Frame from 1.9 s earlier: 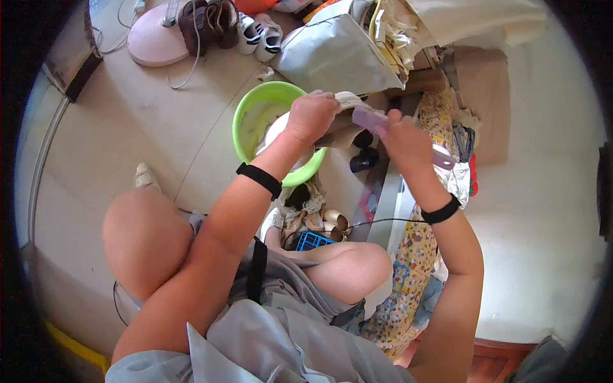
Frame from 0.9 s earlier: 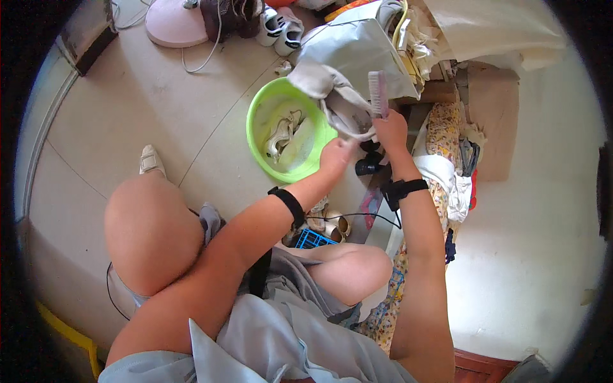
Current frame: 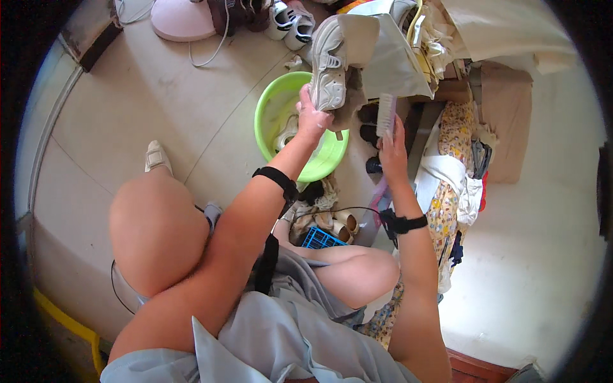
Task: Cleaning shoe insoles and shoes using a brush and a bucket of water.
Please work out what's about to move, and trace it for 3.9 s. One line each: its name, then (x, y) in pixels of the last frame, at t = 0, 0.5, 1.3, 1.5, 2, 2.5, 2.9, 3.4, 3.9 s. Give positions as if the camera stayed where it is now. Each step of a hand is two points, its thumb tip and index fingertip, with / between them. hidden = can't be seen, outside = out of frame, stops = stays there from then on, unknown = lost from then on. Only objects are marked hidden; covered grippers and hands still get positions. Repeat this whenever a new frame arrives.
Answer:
white sneaker: (337, 72) (355, 82) (357, 79) (358, 80) (348, 79) (345, 74) (362, 79) (334, 75) (352, 86)
purple scrub brush: (386, 132) (377, 149) (365, 140) (352, 137) (349, 147) (399, 132) (356, 132) (385, 149) (402, 151)
left hand: (328, 114)/(312, 86) (341, 121)/(326, 95) (340, 106)/(321, 90) (335, 104)/(322, 88) (328, 102)/(317, 89) (343, 100)/(337, 98) (344, 97)/(341, 88) (331, 106)/(318, 92) (352, 126)/(334, 104)
right hand: (379, 134)/(389, 117) (372, 142)/(363, 126) (355, 132)/(354, 123) (344, 132)/(344, 130) (348, 141)/(351, 139) (364, 119)/(365, 114) (358, 128)/(360, 126) (376, 146)/(370, 131) (385, 147)/(394, 141)

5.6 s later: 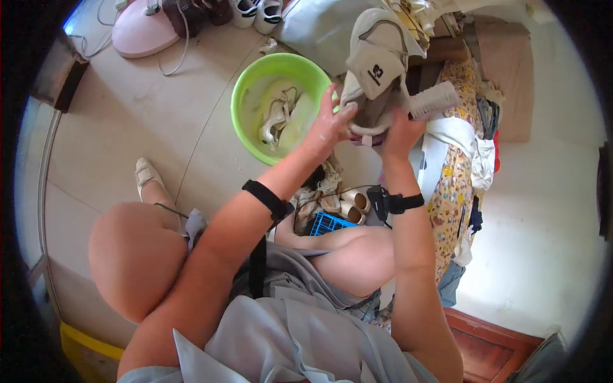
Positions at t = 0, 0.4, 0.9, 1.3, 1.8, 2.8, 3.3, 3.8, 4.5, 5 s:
white sneaker: (375, 75) (379, 87) (368, 88) (359, 94) (337, 89) (319, 107) (321, 112) (309, 110) (375, 115) (357, 122)
purple scrub brush: (414, 112) (411, 115) (403, 115) (395, 112) (366, 107) (351, 109) (349, 113) (332, 114) (405, 117) (391, 115)
white worn insole: hidden hidden hidden hidden hidden (324, 122) (326, 121) (310, 122) (312, 93) (279, 93)
left hand: (356, 112)/(349, 94) (357, 136)/(369, 110) (358, 136)/(356, 127) (357, 112)/(346, 124) (340, 117)/(326, 116) (327, 109)/(328, 111) (327, 116)/(320, 111) (317, 115)/(308, 116) (311, 94)/(315, 96) (285, 104)/(289, 89)
right hand: (393, 104)/(409, 94) (395, 108)/(409, 99) (386, 109)/(399, 100) (379, 109)/(392, 98) (359, 113)/(371, 103) (349, 118)/(355, 107) (347, 124)/(352, 111) (340, 130)/(344, 116) (395, 120)/(401, 113) (382, 121)/(388, 109)

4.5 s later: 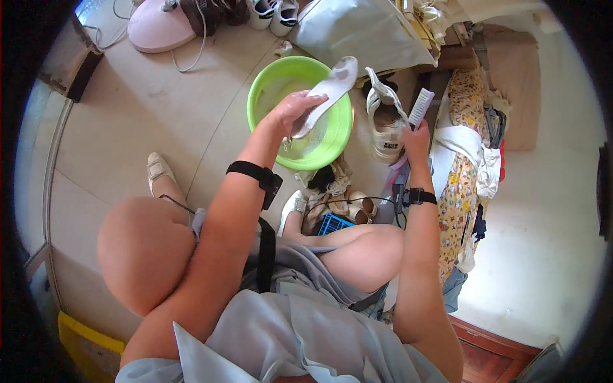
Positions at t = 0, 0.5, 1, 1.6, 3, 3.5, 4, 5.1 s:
white sneaker: (385, 120) (370, 126) (354, 129) (330, 113) (279, 104) stops
purple scrub brush: (414, 123) (401, 120) (376, 119) (356, 115) hidden hidden (295, 148) (322, 118)
white worn insole: (326, 97) (293, 95) (270, 79) (264, 92) (299, 109) (291, 104) (274, 104) (305, 82)
left hand: (325, 97)/(328, 99) (299, 106)/(303, 91) (277, 96)/(281, 80) (264, 85)/(274, 95) (282, 104)/(290, 114) (271, 95)/(290, 105) (270, 95)/(287, 106) (302, 81)/(324, 84)
right hand: (404, 125)/(410, 119) (392, 126)/(398, 114) (368, 125)/(373, 116) (344, 118)/(347, 112) (286, 131)/(289, 128) (286, 124)/(283, 125) (298, 127)/(291, 126) (322, 131)/(325, 103)

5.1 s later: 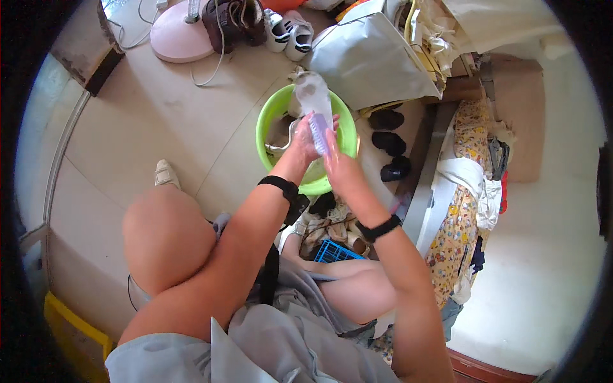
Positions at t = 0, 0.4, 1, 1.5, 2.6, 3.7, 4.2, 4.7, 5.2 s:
purple scrub brush: (327, 146) (328, 135) (367, 140) (369, 141) (348, 143) (347, 137) (341, 138) (370, 136) (354, 144)
white worn insole: (314, 109) (315, 104) (346, 125) (352, 138) (332, 171) (323, 172) (321, 164) (334, 168) (331, 158)
left hand: (311, 109)/(332, 113) (318, 118)/(330, 117) (345, 166)/(346, 161) (355, 167)/(353, 172) (337, 167)/(343, 162) (337, 175)/(346, 161) (327, 161)/(338, 143) (333, 170)/(349, 147) (336, 143)/(337, 140)
right hand: (326, 158)/(330, 131) (329, 140)/(333, 119) (367, 146)/(375, 135) (355, 145)/(358, 145) (342, 150)/(347, 131) (349, 146)/(358, 129) (346, 142)/(355, 125) (362, 136)/(375, 135) (341, 152)/(344, 150)

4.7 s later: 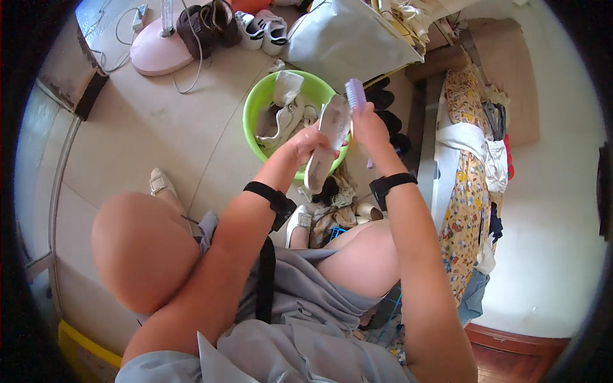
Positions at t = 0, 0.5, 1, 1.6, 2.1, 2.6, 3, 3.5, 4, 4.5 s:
purple scrub brush: (359, 108) (344, 116) (352, 122) (342, 118) (351, 114) (345, 114) (338, 114) (341, 111) stops
white worn insole: (327, 144) (322, 136) (333, 142) (335, 158) (338, 152) (327, 154) (324, 158) (332, 155) (335, 150) (330, 154)
left hand: (326, 145)/(338, 121) (324, 119)/(326, 117) (303, 105)/(307, 112) (316, 112)/(312, 120) (312, 111)/(317, 117) (313, 114)/(314, 113) (311, 112)/(311, 115) (306, 107)/(311, 112) stops
right hand: (351, 108)/(364, 107) (332, 127)/(335, 124) (332, 137)/(333, 131) (329, 128)/(327, 129) (338, 123)/(337, 124) (332, 125)/(331, 125) (327, 128)/(326, 125) (329, 125)/(327, 123) (335, 120)/(335, 122) (331, 124)/(332, 123)

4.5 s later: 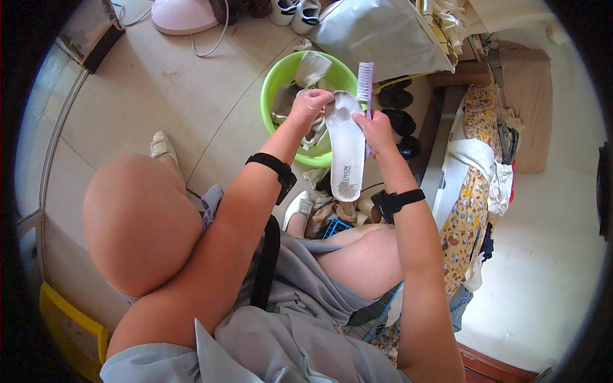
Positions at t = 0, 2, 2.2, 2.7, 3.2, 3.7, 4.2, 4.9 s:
purple scrub brush: (367, 101) (335, 106) (353, 97) (357, 100) (325, 113) (325, 125) (363, 94) (354, 85)
white worn insole: (347, 146) (329, 128) (349, 130) (342, 102) (321, 132) (311, 137) (327, 130) (342, 127)
left hand: (332, 96)/(332, 95) (318, 90)/(320, 95) (330, 93)/(328, 101) (335, 97)/(334, 104) (303, 80)/(324, 78) (303, 72)/(309, 67) (315, 75)/(326, 70) (336, 91)/(348, 92)
right hand: (353, 115)/(353, 115) (339, 120)/(336, 99) (350, 107)/(351, 85) (352, 109)/(355, 86) (328, 123)/(329, 98) (325, 129)/(327, 104) (362, 107)/(370, 83) (356, 100)/(363, 76)

